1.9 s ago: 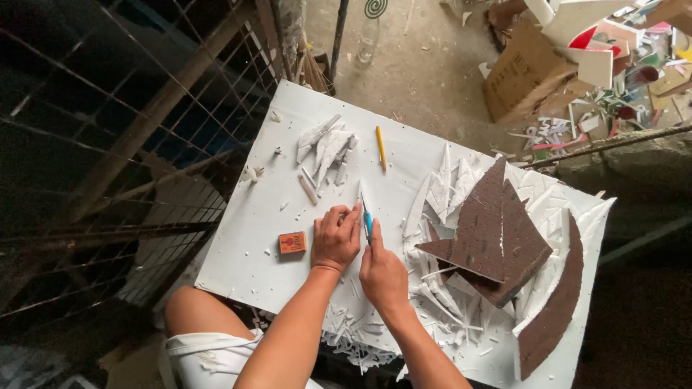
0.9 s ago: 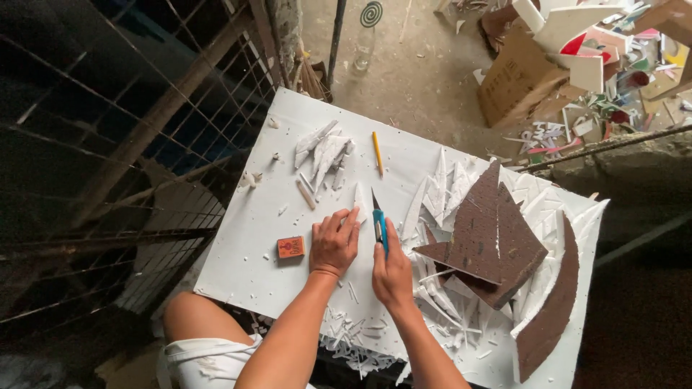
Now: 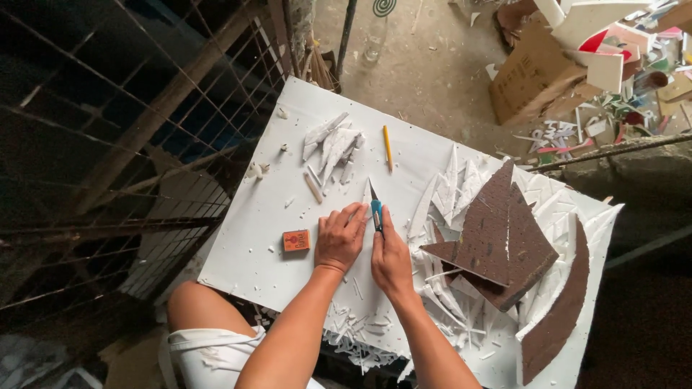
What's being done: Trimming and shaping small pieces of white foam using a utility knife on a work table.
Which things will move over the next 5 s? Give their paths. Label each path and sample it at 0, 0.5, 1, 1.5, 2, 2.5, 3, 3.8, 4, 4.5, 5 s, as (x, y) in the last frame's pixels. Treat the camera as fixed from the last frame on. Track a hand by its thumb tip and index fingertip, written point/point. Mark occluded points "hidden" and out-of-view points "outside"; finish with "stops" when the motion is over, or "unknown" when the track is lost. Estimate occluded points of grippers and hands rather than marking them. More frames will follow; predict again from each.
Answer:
blue utility knife: (377, 214) (376, 212) (375, 211) (375, 214) (376, 218) (376, 225) (376, 231) (375, 247) (382, 258) (378, 211) (377, 211)
right hand: (378, 235)/(383, 206) (378, 234)/(382, 205) (377, 234)/(381, 204) (378, 237)/(381, 207) (378, 241)/(382, 211) (378, 248)/(381, 218) (377, 255)/(380, 224) (377, 269)/(382, 238) (384, 281)/(390, 250) (379, 233)/(383, 203) (380, 232)/(382, 204)

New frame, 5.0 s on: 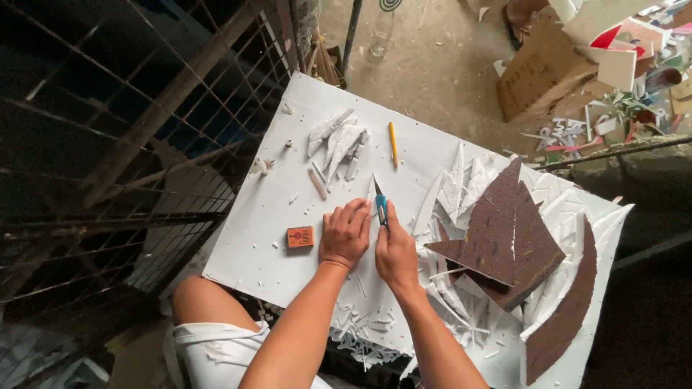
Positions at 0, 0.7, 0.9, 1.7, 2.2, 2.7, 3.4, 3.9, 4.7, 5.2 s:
blue utility knife: (382, 209) (380, 228) (381, 233) (388, 223) (382, 211) (385, 211) (383, 219) (381, 241) (380, 219) (376, 220)
right hand: (384, 230)/(387, 201) (381, 248)/(384, 220) (381, 255)/(384, 227) (387, 244)/(392, 214) (384, 231)/(387, 202) (385, 231)/(388, 201) (382, 238)/(383, 211) (382, 261)/(383, 231) (376, 243)/(384, 215) (374, 243)/(380, 215)

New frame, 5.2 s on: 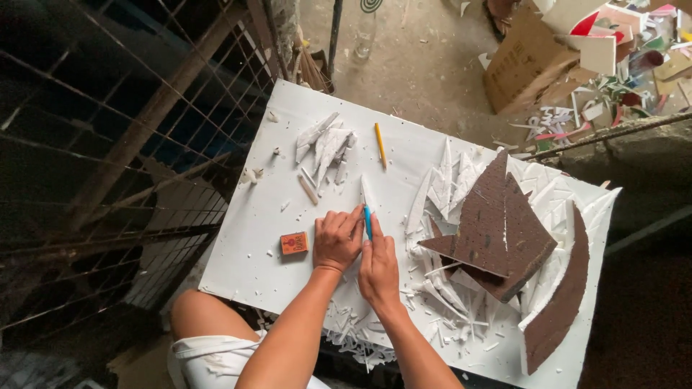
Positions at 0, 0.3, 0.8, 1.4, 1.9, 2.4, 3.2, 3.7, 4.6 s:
blue utility knife: (368, 221) (368, 218) (368, 217) (367, 218) (370, 238) (393, 239) (383, 179) (393, 190) (386, 199)
right hand: (367, 244)/(372, 216) (367, 241)/(372, 214) (367, 241)/(372, 212) (366, 240)/(371, 214) (369, 260)/(373, 233) (390, 259)/(390, 241) (364, 193)/(379, 193) (378, 208)/(386, 205) (377, 219)/(386, 217)

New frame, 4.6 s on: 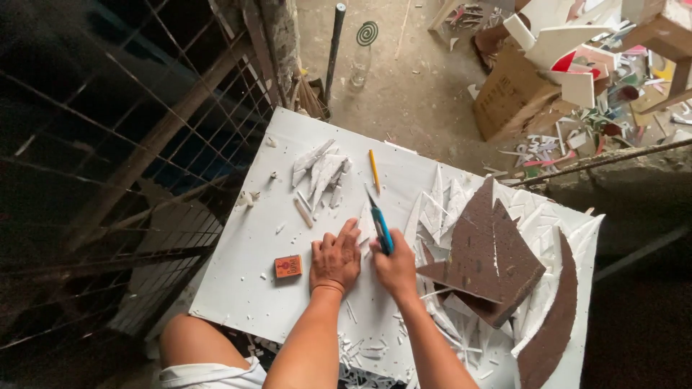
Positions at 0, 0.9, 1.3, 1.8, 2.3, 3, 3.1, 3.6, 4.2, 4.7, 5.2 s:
blue utility knife: (379, 224) (374, 246) (381, 235) (382, 215) (384, 221) (371, 240) (369, 242) (369, 240) (371, 245) (382, 231) (379, 227)
small pointed white foam piece: (364, 224) (364, 225) (365, 223) (368, 215) (358, 210) (357, 209) (356, 210) (356, 210) (357, 210) (359, 213) (364, 222)
left hand: (356, 246)/(357, 233) (356, 248)/(358, 230) (355, 246)/(356, 233) (359, 242)/(356, 232) (359, 244)/(363, 225) stops
right hand: (371, 243)/(379, 241) (373, 261)/(375, 245) (380, 251)/(383, 236) (363, 235)/(375, 229) (368, 239)/(378, 234) (371, 262)/(376, 233) (372, 264)/(375, 235) (372, 265)/(375, 233) (374, 271)/(377, 237) (382, 249)/(384, 230) (374, 244)/(381, 225)

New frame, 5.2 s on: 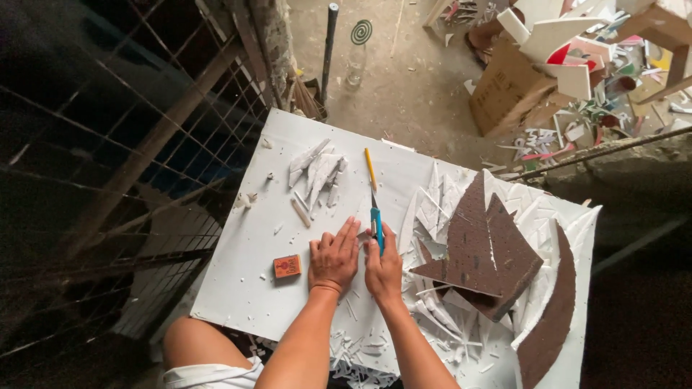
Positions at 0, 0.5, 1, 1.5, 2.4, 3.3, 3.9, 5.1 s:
blue utility knife: (376, 225) (379, 224) (365, 256) (363, 256) (362, 251) (378, 233) (369, 207) (372, 213)
right hand: (372, 241)/(378, 222) (376, 240)/(382, 223) (362, 278)/(374, 252) (362, 276)/(373, 250) (363, 274)/(371, 244) (371, 248)/(381, 230) (360, 222)/(370, 202) (362, 226)/(374, 205)

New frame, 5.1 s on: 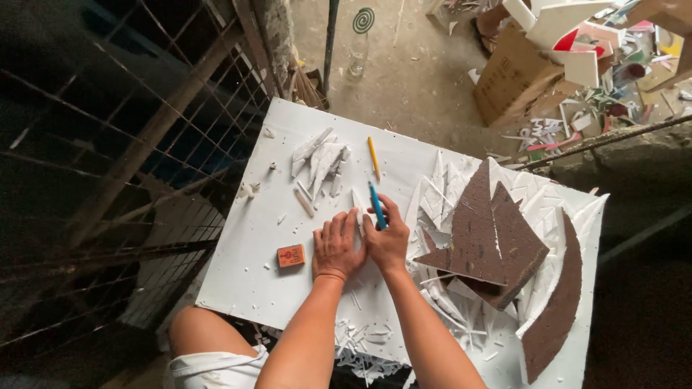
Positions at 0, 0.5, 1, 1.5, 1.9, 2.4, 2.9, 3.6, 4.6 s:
blue utility knife: (375, 202) (365, 200) (392, 249) (372, 253) (370, 253) (370, 248) (370, 246) (377, 252) (372, 250)
right hand: (365, 216)/(377, 194) (361, 214)/(366, 192) (388, 269)/(396, 244) (371, 278)/(379, 246) (366, 278)/(378, 246) (364, 279)/(375, 246) (366, 276)/(376, 243) (375, 273)/(385, 246) (372, 269)/(381, 243)

